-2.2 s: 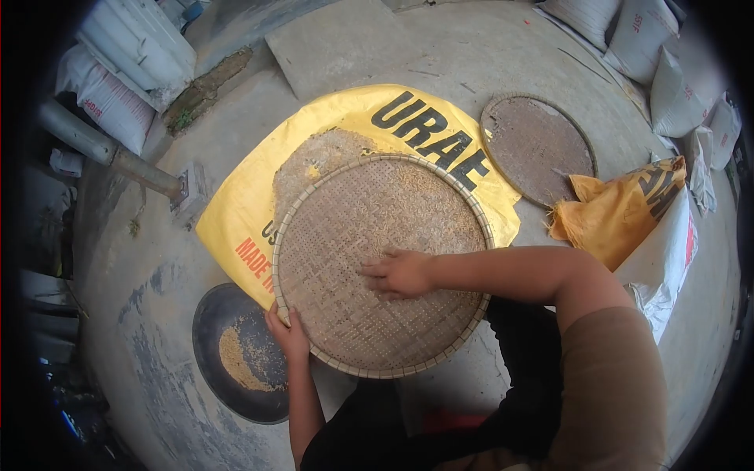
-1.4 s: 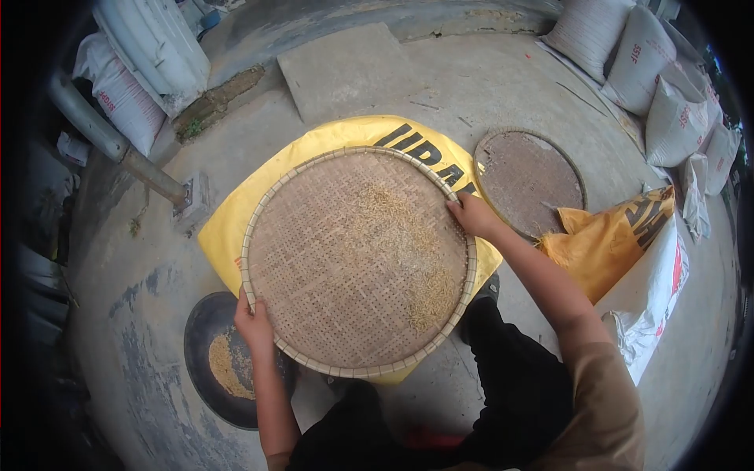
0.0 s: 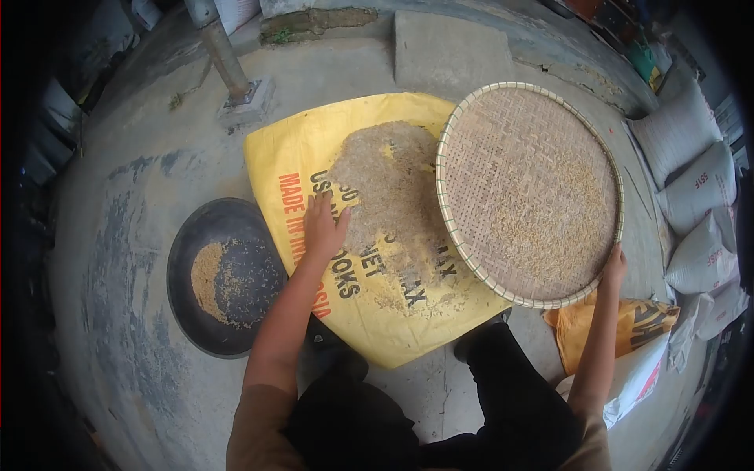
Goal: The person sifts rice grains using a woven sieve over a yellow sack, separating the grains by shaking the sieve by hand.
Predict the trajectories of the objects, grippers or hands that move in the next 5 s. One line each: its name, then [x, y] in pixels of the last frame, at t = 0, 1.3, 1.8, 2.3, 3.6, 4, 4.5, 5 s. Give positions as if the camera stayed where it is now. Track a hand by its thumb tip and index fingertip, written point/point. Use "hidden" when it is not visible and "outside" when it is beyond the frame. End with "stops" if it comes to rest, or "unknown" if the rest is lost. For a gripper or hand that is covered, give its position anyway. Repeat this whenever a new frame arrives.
round woven bamboo sieve with pale rim: [530, 194] [461, 235] [490, 224] [495, 217] [510, 224] [503, 217] [477, 236] [490, 240]
left hand: [346, 210]/[328, 193] [418, 200]/[415, 197] [382, 224]/[362, 201] [377, 225]/[373, 219] [446, 264]/[441, 222] [422, 236]/[417, 223] [440, 216]/[441, 205] [385, 235]/[381, 213]
right hand: [617, 240]/[605, 243] [561, 248]/[553, 256] [582, 254]/[573, 261] [586, 254]/[574, 258] [599, 263]/[587, 265] [596, 258]/[583, 258] [575, 257]/[565, 266] [580, 265]/[571, 271]

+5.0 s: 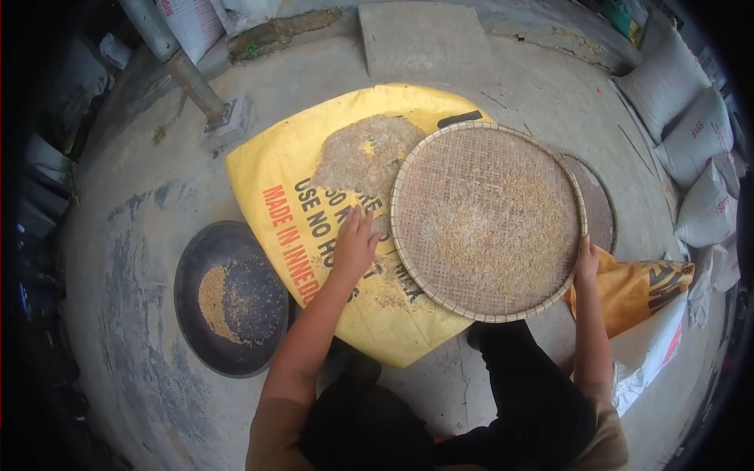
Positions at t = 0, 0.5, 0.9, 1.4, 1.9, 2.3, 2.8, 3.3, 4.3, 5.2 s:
round woven bamboo sieve with pale rim: [489, 221] [486, 218] [471, 218] [449, 225] [448, 225] [447, 226] [448, 226] [446, 225] [405, 228] [398, 241]
left hand: [377, 234]/[370, 212] [367, 223]/[356, 223] [377, 193]/[372, 202] [413, 238]/[418, 223] [412, 245]/[420, 226] [414, 249]/[424, 226] [418, 248]/[415, 245] [394, 236]/[398, 227] [303, 215]/[297, 201] [299, 254]/[292, 239]
right hand: [586, 234]/[577, 241] [582, 233]/[575, 238] [571, 233]/[562, 238] [552, 234]/[546, 237] [550, 236]/[542, 239] [548, 236]/[539, 240] [548, 235]/[540, 240] [547, 236]/[540, 241] [528, 228]/[521, 235] [504, 224]/[510, 232]

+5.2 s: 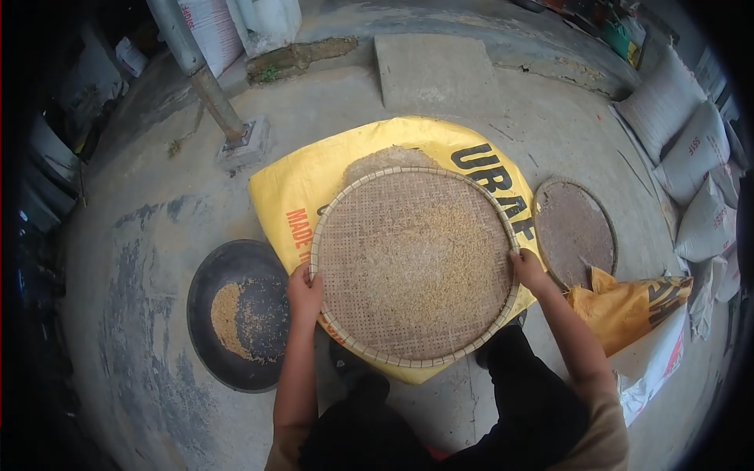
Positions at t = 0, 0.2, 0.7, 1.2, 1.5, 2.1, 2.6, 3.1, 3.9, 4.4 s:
left hand: [320, 275]/[313, 262] [326, 267]/[322, 257] [356, 276]/[352, 275] [282, 286]/[276, 281] [324, 279]/[316, 269] [356, 277]/[354, 274] [278, 286]/[272, 279] [353, 276]/[348, 271] [293, 288]/[282, 270] [352, 287]/[350, 284]

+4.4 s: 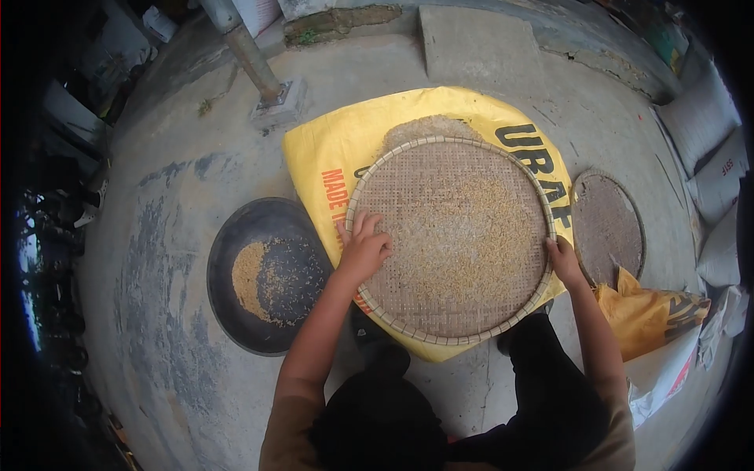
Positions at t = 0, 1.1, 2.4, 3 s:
left hand: [386, 253]/[385, 250] [388, 250]/[384, 246] [378, 243]/[377, 240] [366, 243]/[362, 233]

